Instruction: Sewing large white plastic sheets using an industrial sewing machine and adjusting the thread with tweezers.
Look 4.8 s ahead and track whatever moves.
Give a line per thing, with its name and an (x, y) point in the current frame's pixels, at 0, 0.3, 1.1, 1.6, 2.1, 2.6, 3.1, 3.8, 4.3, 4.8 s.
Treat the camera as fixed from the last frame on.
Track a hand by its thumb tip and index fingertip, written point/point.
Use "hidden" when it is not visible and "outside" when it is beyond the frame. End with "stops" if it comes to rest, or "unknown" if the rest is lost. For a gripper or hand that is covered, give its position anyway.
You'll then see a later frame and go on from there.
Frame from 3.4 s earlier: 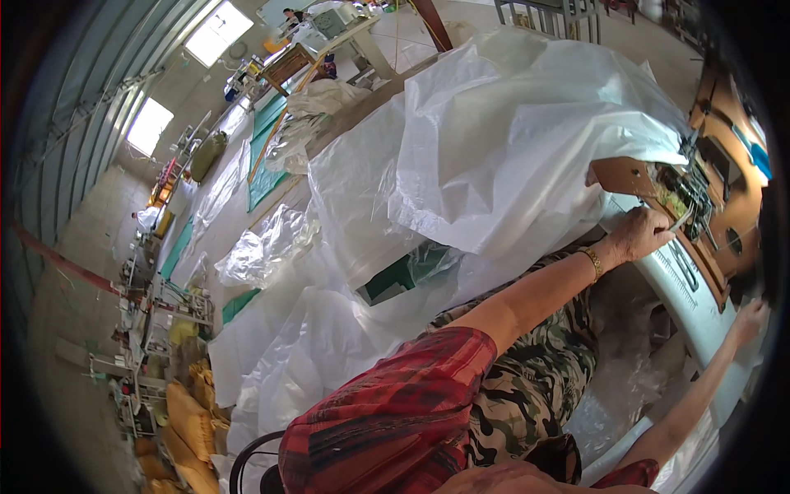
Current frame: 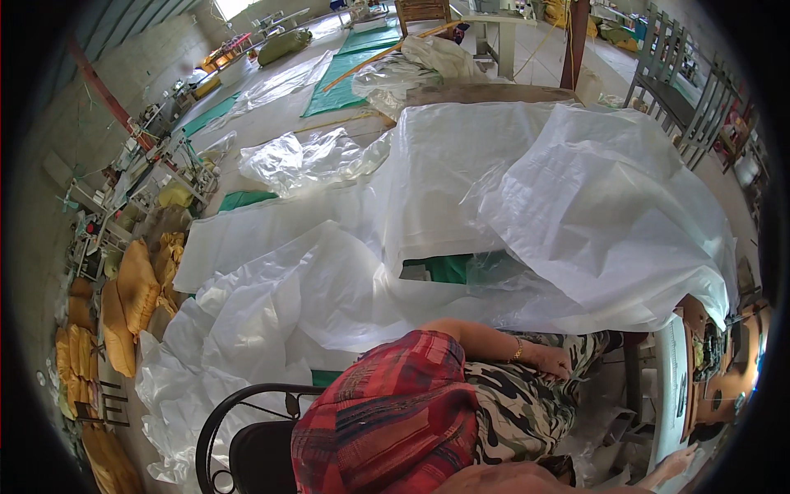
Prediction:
metal tweezers: hidden hidden hidden hidden (626, 390) (624, 400) (672, 380) (696, 349) (713, 363) (711, 353)
left hand: (568, 376)/(551, 381) (571, 378)/(558, 382) (562, 368)/(557, 373) (562, 365)/(558, 370) (617, 403)/(619, 404) (614, 409)/(614, 413) (670, 350)/(674, 345) (679, 348)/(679, 342) stops

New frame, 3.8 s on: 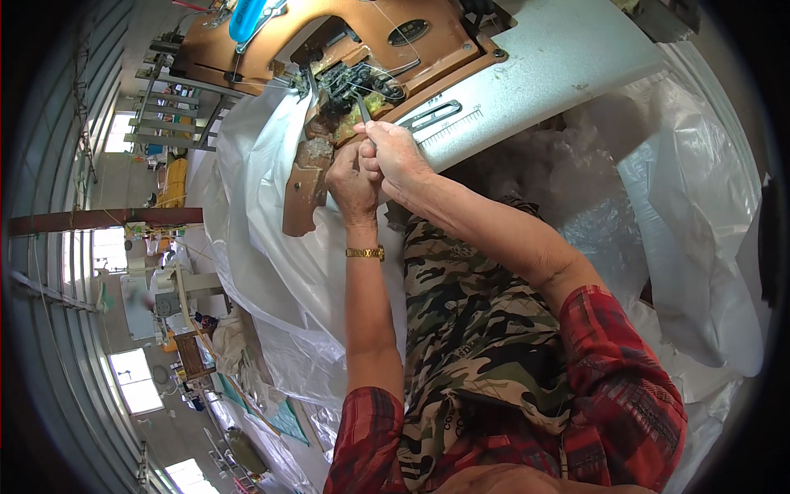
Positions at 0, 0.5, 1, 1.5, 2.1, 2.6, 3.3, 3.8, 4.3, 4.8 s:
metal tweezers: (364, 114) (356, 85) (355, 85) (350, 78) (350, 81) (351, 81) (351, 81) (349, 81) (376, 115) (364, 103)
right hand: (370, 124)/(356, 131) (379, 102)/(380, 90) (368, 95)/(367, 82) (385, 96)/(384, 88) (381, 94)/(379, 85) (385, 91)/(379, 84) (385, 92)/(378, 84) (376, 92)/(377, 86) (386, 126)/(378, 131) (373, 119)/(372, 114)

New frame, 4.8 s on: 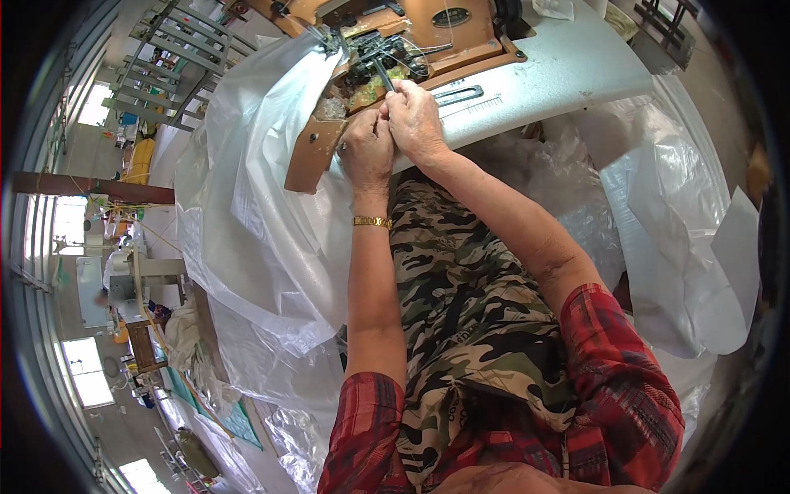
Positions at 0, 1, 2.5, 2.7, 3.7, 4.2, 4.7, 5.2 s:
metal tweezers: (384, 77) (395, 71) (395, 66) (395, 69) hidden hidden (403, 79) (405, 82)
right hand: (391, 92)/(388, 89) (402, 89)/(397, 85) (399, 83)/(397, 74) (399, 86)/(398, 72) (399, 83)/(399, 83) (403, 84)/(400, 81) (407, 83)/(400, 72) (409, 91)/(407, 83)

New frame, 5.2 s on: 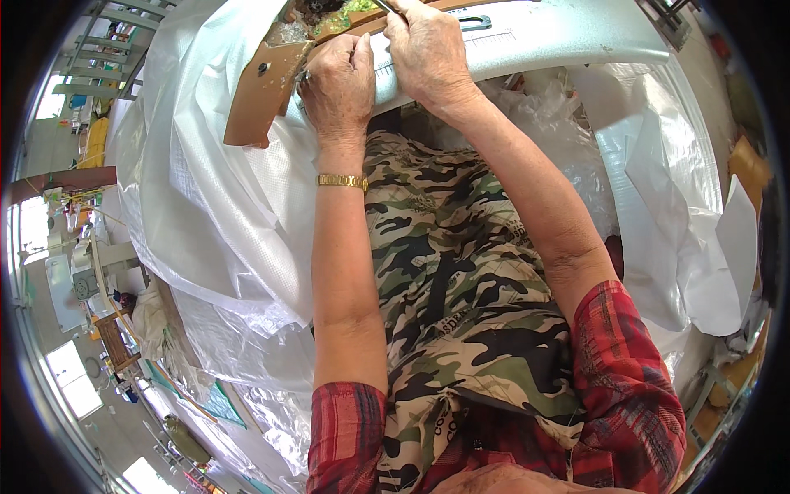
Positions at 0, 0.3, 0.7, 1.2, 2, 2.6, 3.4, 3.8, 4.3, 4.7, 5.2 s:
metal tweezers: (388, 6) (377, 4) (380, 3) (371, 6) (371, 4) (368, 4) (367, 1) (365, 2) (365, 5) (374, 5) (379, 15)
left hand: (367, 37)/(359, 43) (365, 40)/(358, 53) (365, 41)/(359, 50) (364, 42)/(359, 45) (364, 42)/(356, 50) (362, 45)/(355, 51) (370, 41)/(354, 47) (369, 40)/(355, 49) (366, 40)/(354, 49) (349, 26)/(351, 29) outside/(346, 1)
right hand: (393, 17)/(389, 9) (385, 8)/(378, 0) (382, 0)/outside (375, 13)/(361, 16) (377, 14)/(362, 14) (374, 15)/(361, 15) (375, 11)/(364, 12) (375, 13)/(363, 14) (375, 13)/(366, 11) (382, 21)/(373, 13) (387, 32)/(376, 22)

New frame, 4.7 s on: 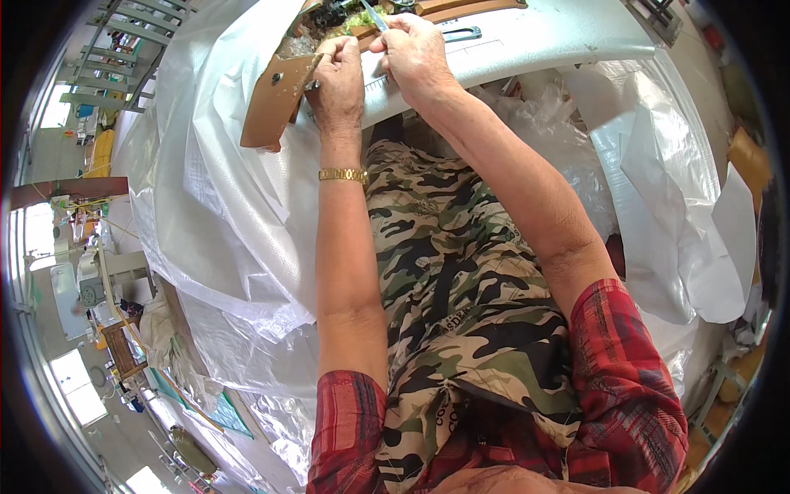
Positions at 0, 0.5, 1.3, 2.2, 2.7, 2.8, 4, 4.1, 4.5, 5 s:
left hand: (354, 39)/(355, 42) (342, 15)/(350, 16) (341, 10)/(353, 15) (337, 12)/(347, 18) (334, 14)/(346, 20) (334, 15)/(346, 20) (339, 15)/(347, 19) (336, 16)/(346, 21) (339, 16)/(348, 21) (339, 14)/(351, 18)
right hand: (384, 34)/(375, 27) (389, 45)/(379, 35) (388, 47)/(378, 39) (383, 38)/(373, 43) (382, 34)/(373, 40) (383, 34)/(373, 38) (383, 30)/(373, 33) (377, 25)/(368, 28) (379, 32)/(371, 33) (386, 33)/(377, 34)

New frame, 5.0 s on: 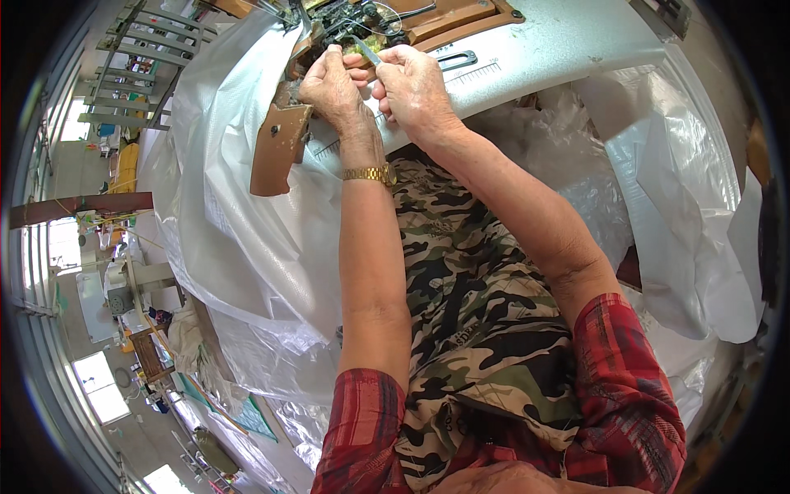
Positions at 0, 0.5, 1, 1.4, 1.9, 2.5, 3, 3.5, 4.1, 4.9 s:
metal tweezers: (368, 53) (371, 54) (368, 54) (367, 54) (367, 56) (369, 55) (369, 57) (367, 52) (359, 43) (354, 45)
left hand: (334, 46)/(347, 48) (334, 40)/(350, 45) (335, 40)/(347, 45) (336, 41)/(347, 46) (334, 41)/(348, 46) (336, 42)/(350, 45) (336, 42)/(349, 46) (330, 43)/(345, 48) (322, 48)/(342, 51) (313, 55)/(335, 56)
right hand: (380, 65)/(372, 66) (382, 64)/(373, 67) (381, 69)/(373, 73) (380, 70)/(372, 71) (378, 65)/(370, 69) (379, 64)/(370, 68) (380, 67)/(371, 69) (375, 62)/(370, 64) (368, 57)/(361, 57) (360, 57)/(351, 59)

